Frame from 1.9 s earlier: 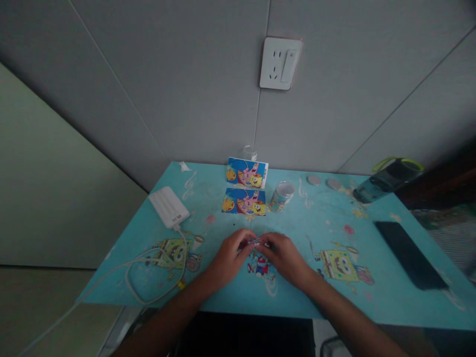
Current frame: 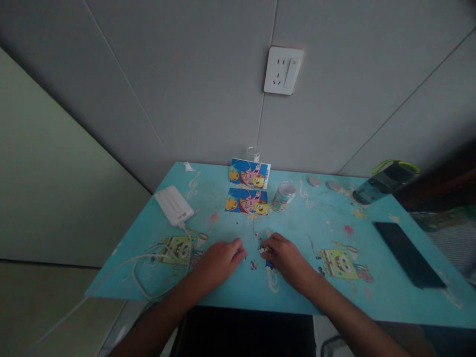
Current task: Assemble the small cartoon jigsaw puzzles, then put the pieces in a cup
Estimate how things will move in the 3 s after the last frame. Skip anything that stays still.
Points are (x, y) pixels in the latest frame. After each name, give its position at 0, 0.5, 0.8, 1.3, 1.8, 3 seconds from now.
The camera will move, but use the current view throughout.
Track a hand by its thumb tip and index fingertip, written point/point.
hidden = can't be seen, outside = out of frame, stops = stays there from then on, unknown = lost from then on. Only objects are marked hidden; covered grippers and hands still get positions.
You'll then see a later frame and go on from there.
left hand: (246, 254)/(242, 257) (247, 257)/(243, 252) (245, 257)/(242, 253) (248, 245)/(246, 249) (252, 242)/(250, 255) (235, 234)/(240, 236)
right hand: (264, 253)/(259, 248) (261, 245)/(256, 235) (259, 239)/(255, 231) (265, 233)/(267, 230) (293, 185)/(287, 179) (264, 245)/(263, 242)

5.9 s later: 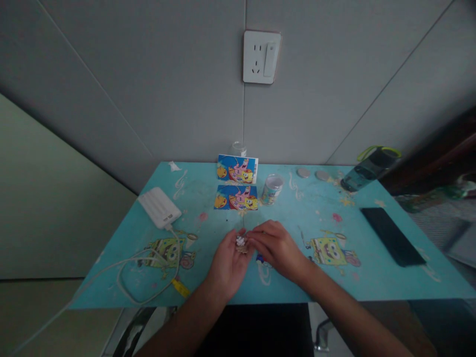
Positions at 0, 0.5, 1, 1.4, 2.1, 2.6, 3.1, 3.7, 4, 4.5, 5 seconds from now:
handful of small jigsaw pieces: (241, 243) hidden hidden hidden (249, 251) (248, 246) (258, 209) (270, 167) hidden hidden hidden
red and blue jigsaw section: (261, 258) (261, 258) (261, 258) (261, 258) (261, 258) (261, 258) (261, 258) (261, 258) (261, 258) (261, 258) (272, 249)
left hand: (235, 232)/(239, 229) (241, 231)/(241, 239) unknown
right hand: (256, 240)/(250, 239) (273, 251)/(269, 246) (278, 242)/(272, 234) (277, 248)/(272, 244) (285, 247)/(284, 244) (282, 251)/(278, 251) (275, 218)/(270, 212) (268, 195)/(280, 174) (269, 194)/(279, 174) (268, 267)/(267, 244) (273, 257)/(274, 251)

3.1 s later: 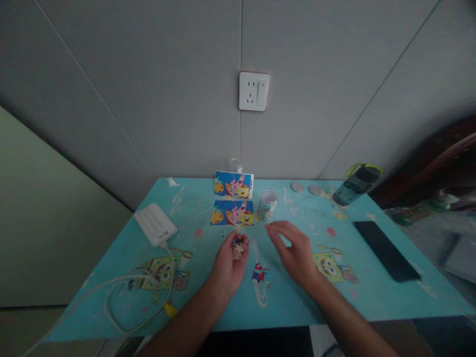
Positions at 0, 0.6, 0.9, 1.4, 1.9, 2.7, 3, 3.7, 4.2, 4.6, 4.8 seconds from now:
handful of small jigsaw pieces: (254, 224) (264, 184) hidden hidden hidden hidden hidden hidden hidden hidden hidden
red and blue jigsaw section: (260, 274) (260, 274) (260, 274) (260, 274) (269, 266) (262, 256) (261, 254) (251, 247) (248, 246) (245, 246) (242, 250)
right hand: (270, 233)/(264, 227) (263, 210)/(274, 190) (264, 209)/(273, 190) (264, 286)/(263, 261) (269, 275)/(270, 268) (277, 245)/(275, 243) (270, 252)/(268, 253) (266, 266)/(266, 261) (273, 268)/(269, 261) (272, 277)/(273, 275) (264, 279)/(260, 272)

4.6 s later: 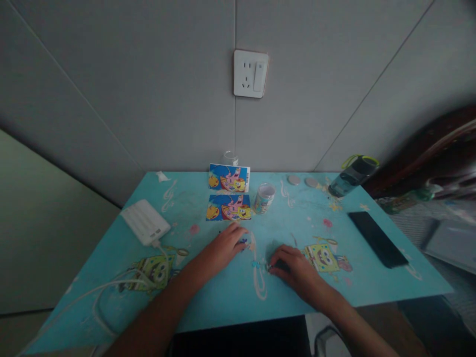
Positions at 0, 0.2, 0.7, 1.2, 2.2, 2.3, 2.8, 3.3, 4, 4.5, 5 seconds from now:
cartoon-printed clear jar: (264, 198) (264, 198) (264, 198) (264, 198) (264, 198) (264, 198) (261, 198) (269, 203) (276, 267) (276, 280) (262, 245)
round silver lid: (312, 182) (312, 182) (312, 182) (312, 182) hidden hidden (311, 183) (290, 187) (299, 239) (286, 233) (276, 230)
left hand: (245, 245)/(250, 237) (241, 251)/(249, 241) (241, 248)/(248, 246) (244, 248)/(250, 244) (257, 216)/(258, 217) (265, 198)/(266, 198) (269, 190)/(269, 182) (276, 209)/(272, 193) (300, 257)/(298, 245) (308, 300)/(315, 264) (270, 250)/(267, 228)
right hand: (270, 270)/(271, 268) (262, 273)/(258, 266) (259, 268)/(255, 265) (255, 251)/(253, 245) (294, 188)/(287, 180) (305, 189)/(299, 182) (306, 186)/(309, 181) (291, 191)/(286, 181) (311, 254)/(293, 229) (300, 280)/(282, 242) (278, 237)/(273, 227)

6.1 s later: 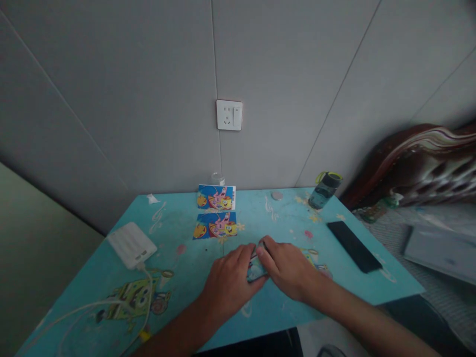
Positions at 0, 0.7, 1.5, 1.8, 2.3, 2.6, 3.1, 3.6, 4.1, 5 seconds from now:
cartoon-printed clear jar: (254, 268) (242, 341) (248, 272) (258, 326) (240, 288) (248, 274) (243, 268) (242, 247) (250, 250) (251, 274)
round silver lid: (263, 248) (265, 321) (255, 251) (285, 326) (256, 259) (257, 256) (251, 253) (251, 236) (259, 241) (266, 269)
left hand: (262, 276)/(257, 253) (264, 339)/(259, 312) (265, 276)/(259, 260) (280, 345)/(288, 329) (262, 284)/(258, 264) (266, 279)/(256, 267) (251, 276)/(247, 256) (241, 253)/(242, 238) (248, 260)/(248, 244) (268, 292)/(264, 277)
right hand: (260, 251)/(263, 256) outside/(258, 353) (263, 256)/(245, 239) outside/(242, 329) (272, 254)/(243, 244) (258, 242)/(237, 238) (249, 260)/(240, 248) (253, 232)/(250, 236) (260, 241)/(252, 234) (264, 279)/(248, 261)

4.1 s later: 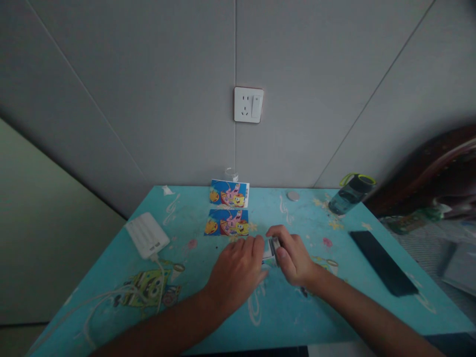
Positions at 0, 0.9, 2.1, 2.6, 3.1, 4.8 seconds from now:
cartoon-printed clear jar: (263, 255) (264, 285) (260, 292) (246, 338) (263, 276) (261, 250)
round silver lid: (274, 249) (280, 282) (274, 264) (270, 260) (266, 256) (272, 240)
left hand: (260, 266)/(261, 248) (283, 310)/(278, 289) (287, 294)/(284, 269) (291, 323)/(294, 307) (281, 288)/(277, 262) (276, 262)/(271, 244)
right hand: (276, 249)/(266, 239) (278, 294)/(261, 270) (279, 258)/(262, 236) (278, 355)/(248, 329) (271, 260)/(252, 242) (282, 232)/(267, 226)

